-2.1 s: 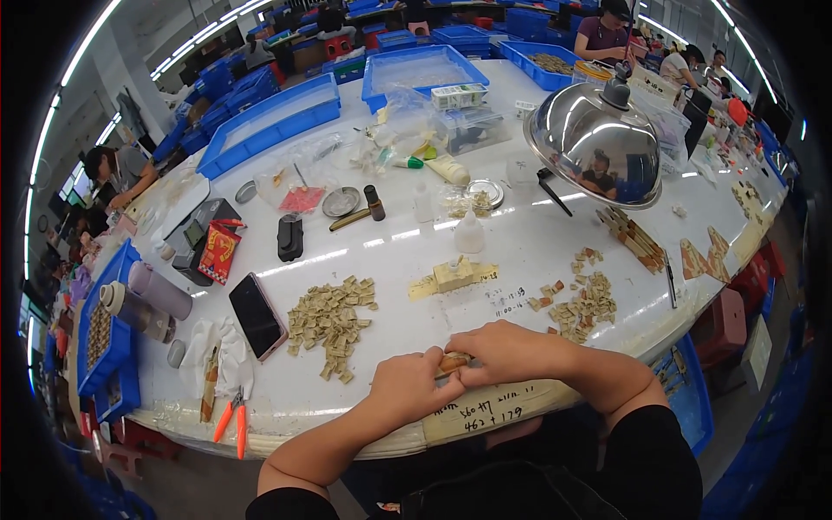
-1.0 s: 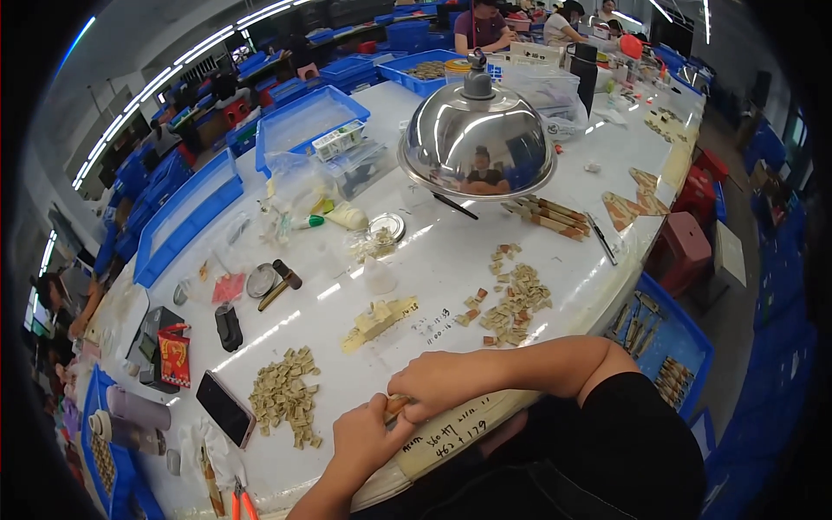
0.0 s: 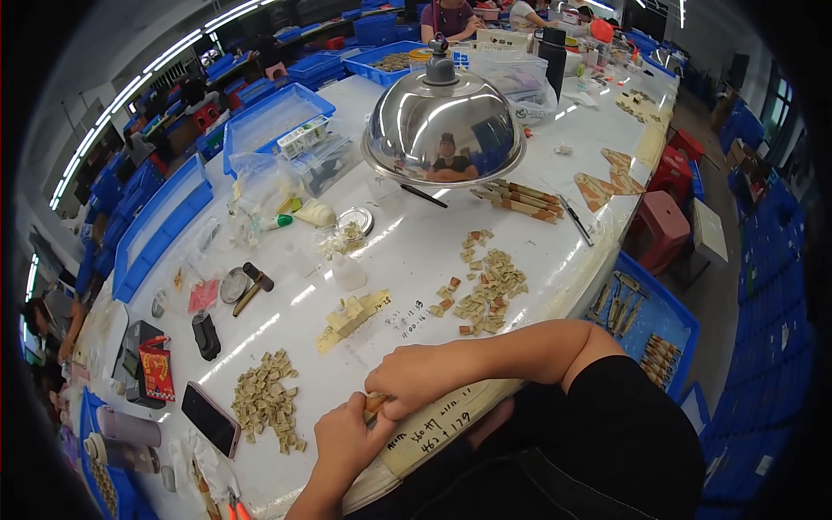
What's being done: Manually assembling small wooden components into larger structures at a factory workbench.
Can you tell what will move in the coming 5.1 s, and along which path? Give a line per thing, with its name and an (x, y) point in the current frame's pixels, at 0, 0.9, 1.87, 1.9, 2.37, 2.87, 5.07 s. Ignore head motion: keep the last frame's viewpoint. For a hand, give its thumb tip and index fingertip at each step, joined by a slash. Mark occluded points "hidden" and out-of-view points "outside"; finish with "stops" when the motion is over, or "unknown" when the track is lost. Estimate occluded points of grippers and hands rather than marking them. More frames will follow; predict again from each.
tan and brown wooden assembly with black tip: (373, 404) (377, 400) (388, 393) stops
left hand: (390, 413)/(363, 420) (393, 410)/(365, 417) (399, 405)/(377, 406) stops

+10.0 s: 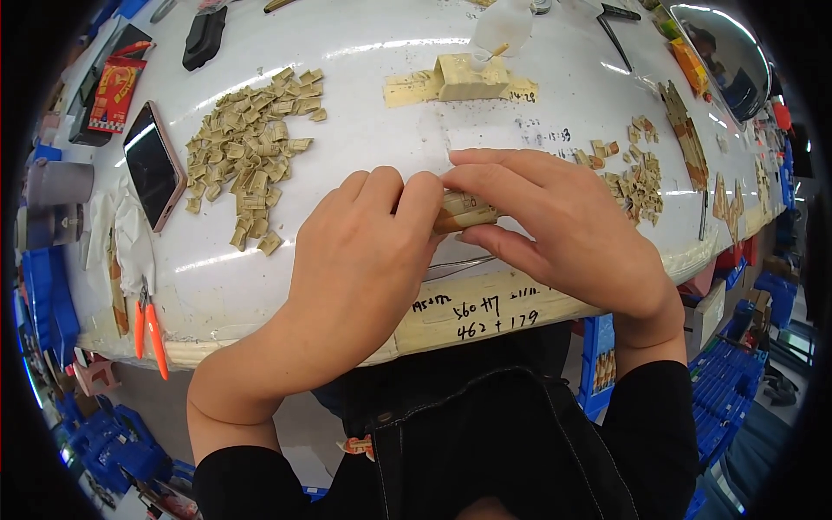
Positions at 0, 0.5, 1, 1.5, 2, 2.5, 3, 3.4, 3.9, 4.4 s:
tan and brown wooden assembly with black tip: (455, 212) (456, 205) (451, 207) (435, 202) (417, 192) (418, 192) (428, 197) (424, 194) (154, 241) (113, 239)
left hand: (424, 231)/(422, 213) (433, 233)/(420, 213) (435, 232)/(419, 214) (418, 219)/(407, 199) (400, 209)/(395, 198) (406, 215)/(396, 200) unknown
right hand: (486, 241)/(459, 185) (495, 226)/(474, 166) (491, 227)/(468, 178) (491, 207)/(467, 151) (486, 215)/(461, 166) (498, 188)/(476, 143) (500, 181)/(486, 152) (519, 168)/(503, 140) (628, 171)/(619, 140) (575, 343)/(571, 336)

